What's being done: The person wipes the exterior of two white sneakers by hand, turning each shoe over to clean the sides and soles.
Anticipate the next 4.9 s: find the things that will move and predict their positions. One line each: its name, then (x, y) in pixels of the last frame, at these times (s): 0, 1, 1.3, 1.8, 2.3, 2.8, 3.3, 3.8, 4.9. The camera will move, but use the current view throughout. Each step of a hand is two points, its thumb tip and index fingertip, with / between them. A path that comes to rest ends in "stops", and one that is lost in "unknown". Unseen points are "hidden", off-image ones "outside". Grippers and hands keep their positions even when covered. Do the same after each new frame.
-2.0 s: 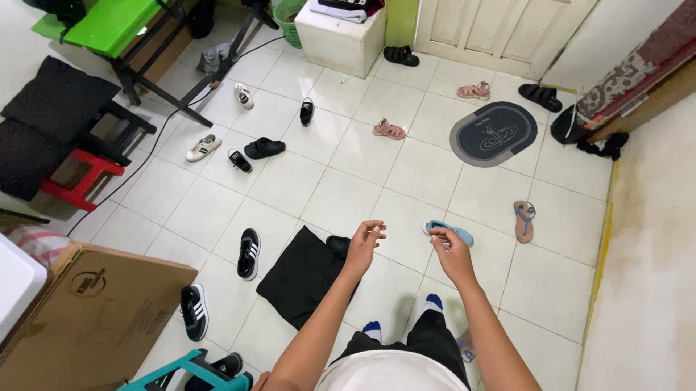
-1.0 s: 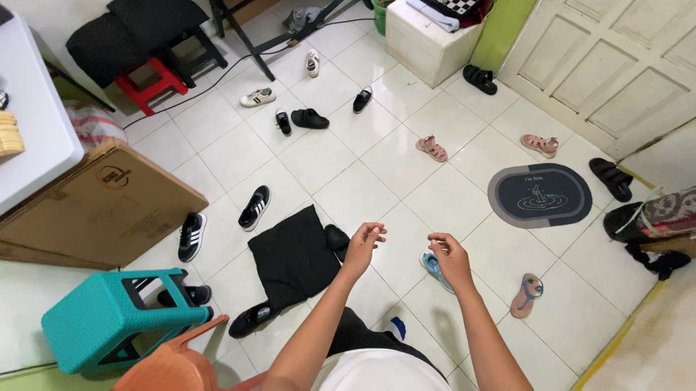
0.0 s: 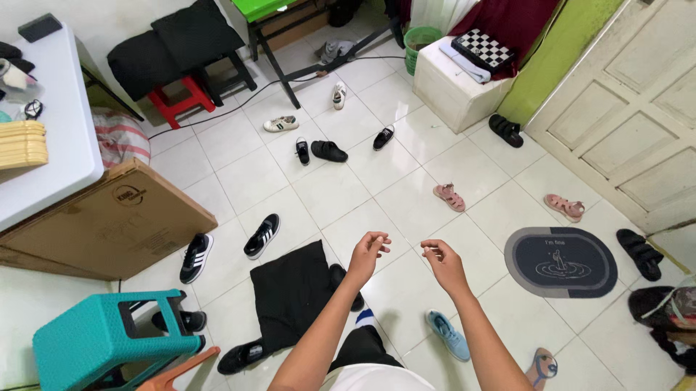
left hand: (380, 238)/(387, 237) (386, 151)/(390, 151) (390, 129)/(394, 129) (388, 119)/(391, 119) (385, 102)/(388, 102) (377, 68)/(381, 69) (367, 54)/(370, 56) (376, 44)/(379, 46) (376, 37)/(377, 39)
right hand: (426, 248)/(422, 245) (428, 153)/(425, 151) (432, 125)/(428, 124) (428, 116)/(424, 116) (423, 100)/(420, 99) (410, 67)/(406, 67) (398, 53)/(396, 54) (406, 38)/(403, 40) (400, 32)/(396, 35)

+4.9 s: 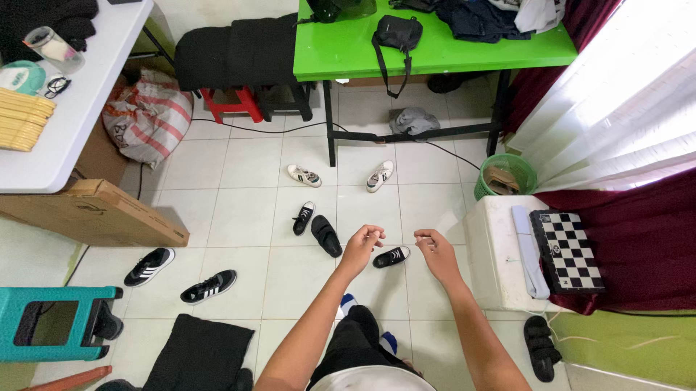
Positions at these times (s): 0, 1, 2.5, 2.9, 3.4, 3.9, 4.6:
white sneaker with green stripes: (380, 176) (380, 176) (380, 176) (380, 176) (380, 176) (380, 176) (378, 156)
left hand: (376, 233)/(382, 232) (357, 199)/(363, 199) (386, 159)/(388, 159) (387, 163)/(388, 163) (381, 178)/(381, 179) (375, 179)/(374, 179) (377, 178)/(361, 170)
right hand: (419, 239)/(416, 235) (397, 204)/(396, 201) (415, 157)/(414, 157) (409, 161)/(408, 160) (397, 175)/(396, 173) (392, 174)/(391, 172) (384, 174)/(386, 169)

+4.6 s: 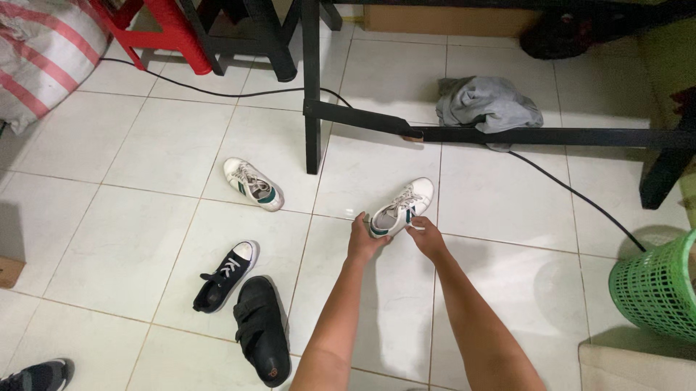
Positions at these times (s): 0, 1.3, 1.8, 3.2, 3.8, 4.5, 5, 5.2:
white sneaker with green stripes: (400, 209) (396, 230) (396, 252) (285, 297) (195, 302) (151, 300) outside outside
left hand: (391, 238)/(362, 212) (387, 237)/(379, 232) (363, 269)/(367, 262) outside/(184, 361) outside/(67, 372) outside/(15, 383) outside outside
right hand: (406, 227)/(412, 217) (397, 266)/(407, 233) (388, 318)/(409, 265) unknown

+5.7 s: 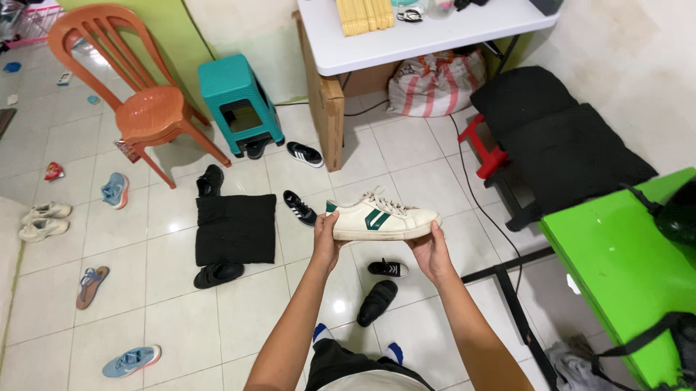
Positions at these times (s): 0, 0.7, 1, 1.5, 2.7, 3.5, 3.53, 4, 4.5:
white sneaker with green stripes: (381, 219) (341, 201) (325, 192) (308, 187) (289, 175) (279, 162) (276, 160) (263, 167) (241, 179)
left hand: (335, 212)/(336, 215) (323, 208)/(320, 211) (313, 208)/(319, 209) (301, 208)/(309, 204) (268, 203)/(274, 196) (271, 190)/(268, 182) (270, 190)/(266, 182) (258, 198)/(252, 188) (232, 208)/(232, 198)
right hand: (435, 220)/(413, 209) (349, 222)/(361, 190) (318, 219)/(337, 184) (287, 229)/(295, 192) (296, 193)/(283, 168) (274, 166)/(268, 136) (271, 172)/(262, 144) (266, 174)/(248, 155) (235, 171)/(237, 136)

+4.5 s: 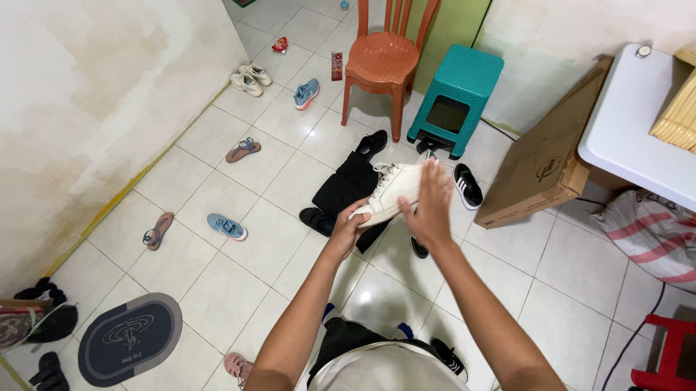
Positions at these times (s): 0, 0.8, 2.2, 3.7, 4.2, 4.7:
white sneaker with green stripes: (395, 191) (344, 177) (283, 154) (317, 167) (280, 141) (246, 149)
left hand: (367, 213)/(374, 198) (312, 202)/(321, 187) (281, 154)/(282, 148) (288, 158)/(315, 169) (214, 153)/(254, 151) (220, 167)/(224, 165)
right hand: (399, 194)/(427, 161) (368, 165)/(387, 146) (293, 196)/(302, 157) (344, 128)/(335, 134) (311, 123)/(309, 122) (261, 154)/(267, 136)

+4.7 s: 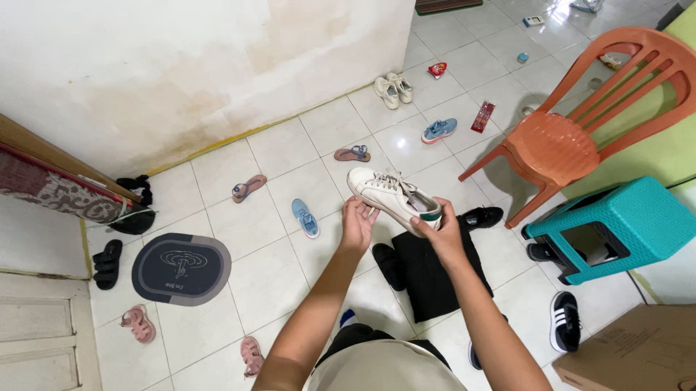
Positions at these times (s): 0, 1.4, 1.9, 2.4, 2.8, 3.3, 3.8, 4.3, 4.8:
white sneaker with green stripes: (394, 198) (374, 197) (375, 166) (382, 172) (364, 157) (338, 130) (333, 136) (337, 114) (359, 101)
left hand: (357, 199)/(357, 193) (350, 183)/(374, 184) (348, 160)/(372, 152) (356, 161)/(380, 160) (342, 147)/(362, 148) (322, 121)/(338, 110) (314, 124)/(336, 117) (311, 101)/(334, 96) (337, 85)/(358, 82)
right hand: (413, 219)/(425, 201) (395, 164)/(396, 145) (379, 202)/(376, 162) (408, 125)/(403, 111) (382, 122)/(380, 106) (371, 91)/(374, 74) (354, 83)/(351, 69) (334, 116)/(340, 87) (369, 101)/(362, 71)

